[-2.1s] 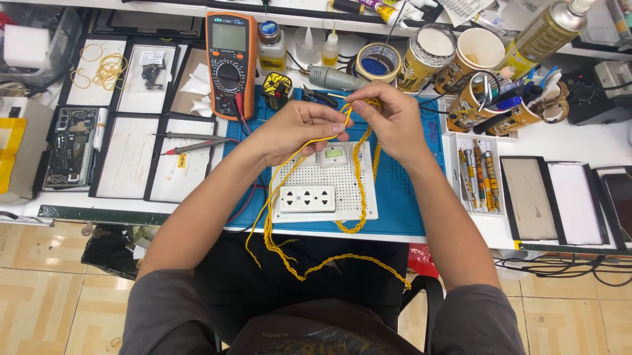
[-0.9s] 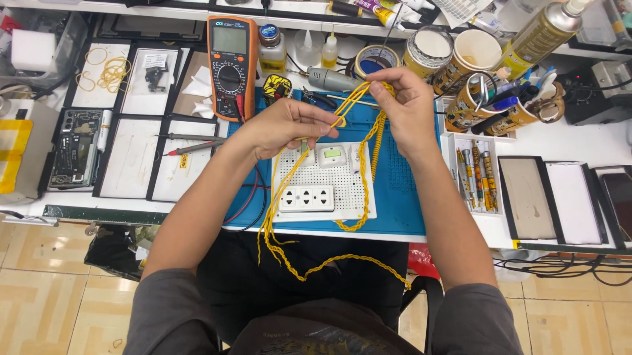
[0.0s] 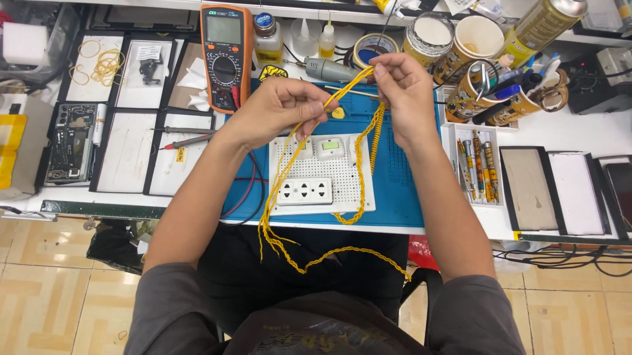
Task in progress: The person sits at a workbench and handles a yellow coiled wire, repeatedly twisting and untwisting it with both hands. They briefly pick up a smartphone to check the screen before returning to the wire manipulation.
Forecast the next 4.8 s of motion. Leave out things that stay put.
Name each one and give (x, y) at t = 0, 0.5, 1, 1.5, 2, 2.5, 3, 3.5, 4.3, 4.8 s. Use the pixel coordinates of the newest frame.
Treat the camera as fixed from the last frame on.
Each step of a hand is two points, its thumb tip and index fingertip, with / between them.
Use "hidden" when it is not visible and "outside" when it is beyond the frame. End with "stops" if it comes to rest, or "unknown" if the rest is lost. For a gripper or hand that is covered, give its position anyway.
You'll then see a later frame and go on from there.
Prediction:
yellow twisted wire: (348, 87) (348, 97) (335, 101) (334, 109) (347, 125) (351, 130) (349, 126) (343, 122) (325, 107) (323, 108)
black smartphone: (621, 191) (621, 191) (621, 191) (621, 191) (621, 191) (621, 191) (621, 191) (621, 191) (627, 188) outside
left hand: (325, 110)/(335, 108) (318, 92)/(327, 94) (331, 120)/(335, 101) (322, 101)/(333, 117) (329, 114)/(331, 122) (330, 110)/(329, 106) (330, 105)/(330, 103) (319, 108)/(319, 114) (311, 112)/(306, 115) (319, 109)/(321, 110)
right hand: (377, 65)/(373, 62) (365, 79)/(363, 74) (344, 93)/(342, 83) (344, 101)/(338, 97) (347, 98)/(345, 105) (340, 116)/(335, 114) (341, 108)/(332, 107) (351, 112)/(352, 92) (616, 210)/outside unknown

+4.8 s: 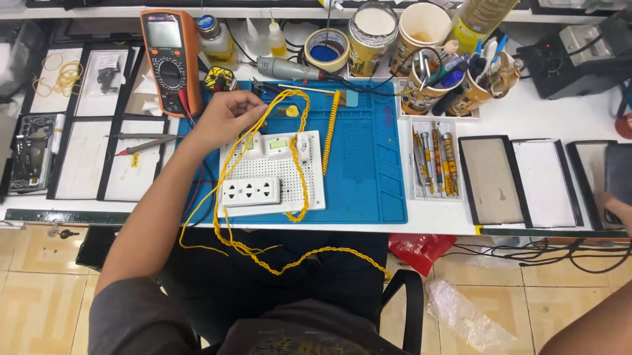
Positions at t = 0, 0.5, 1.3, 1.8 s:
yellow twisted wire: (271, 106) (274, 106) (257, 89) (256, 86)
black smartphone: (615, 218) (625, 263) (629, 248) (617, 248)
left hand: (266, 107)/(269, 108) (267, 110)/(268, 113) (245, 99)/(243, 103) (245, 97)/(243, 107)

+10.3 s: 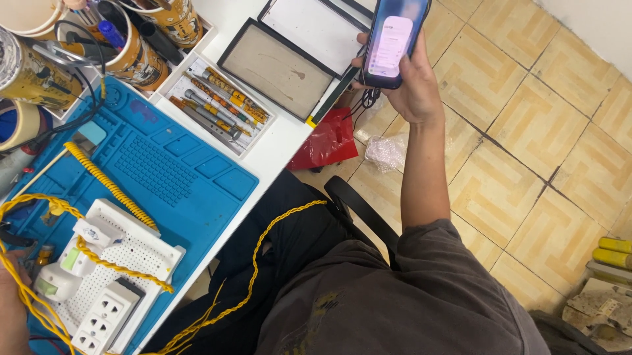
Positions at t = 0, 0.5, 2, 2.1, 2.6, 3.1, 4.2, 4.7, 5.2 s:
black smartphone: (393, 41) (413, 29) (335, 16) (329, 17) (313, 22) (315, 25) outside outside outside
right hand: (400, 58)/(397, 12) (443, 20)/(395, 13) outside outside (318, 6)/outside outside outside outside unknown

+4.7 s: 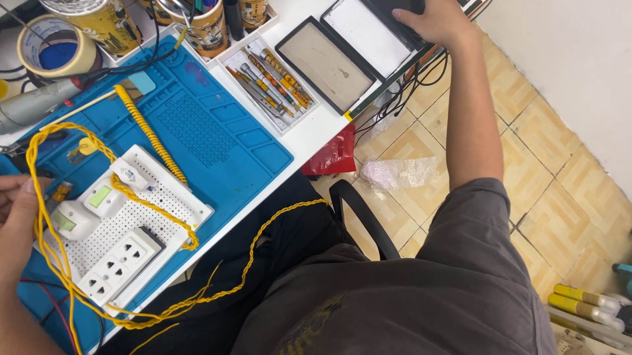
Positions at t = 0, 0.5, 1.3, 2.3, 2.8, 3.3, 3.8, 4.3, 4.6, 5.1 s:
yellow twisted wire: (33, 158) (37, 157) outside outside outside outside outside outside outside (5, 186)
left hand: (39, 182)/(42, 182) (33, 176)/(33, 175) outside outside/(15, 172) outside outside outside outside outside outside

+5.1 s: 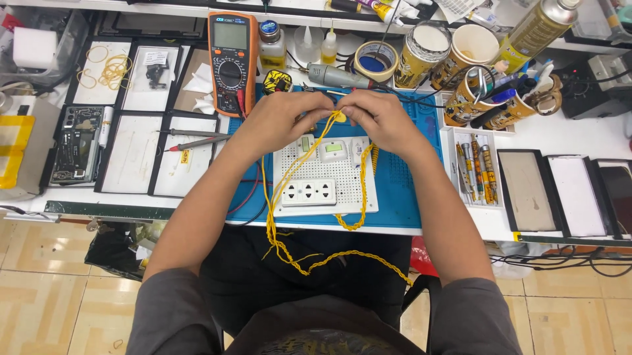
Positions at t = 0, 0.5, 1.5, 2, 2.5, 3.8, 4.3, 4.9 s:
yellow twisted wire: (334, 115) (332, 111) (339, 107) (372, 104) (352, 97) (330, 103) stops
left hand: (325, 110)/(333, 109) (326, 109)/(331, 109) (333, 112)/(335, 111) (283, 215)/(305, 211) (199, 246)/(197, 217) (331, 93)/(321, 95) (331, 97)/(316, 102) (329, 109)/(329, 101)
right hand: (345, 104)/(334, 110) (346, 101)/(337, 103) (352, 97)/(356, 102) (418, 59)/(415, 70) (374, 80)/(373, 86) (337, 107)/(335, 121) (334, 110)/(323, 101) (343, 98)/(337, 101)

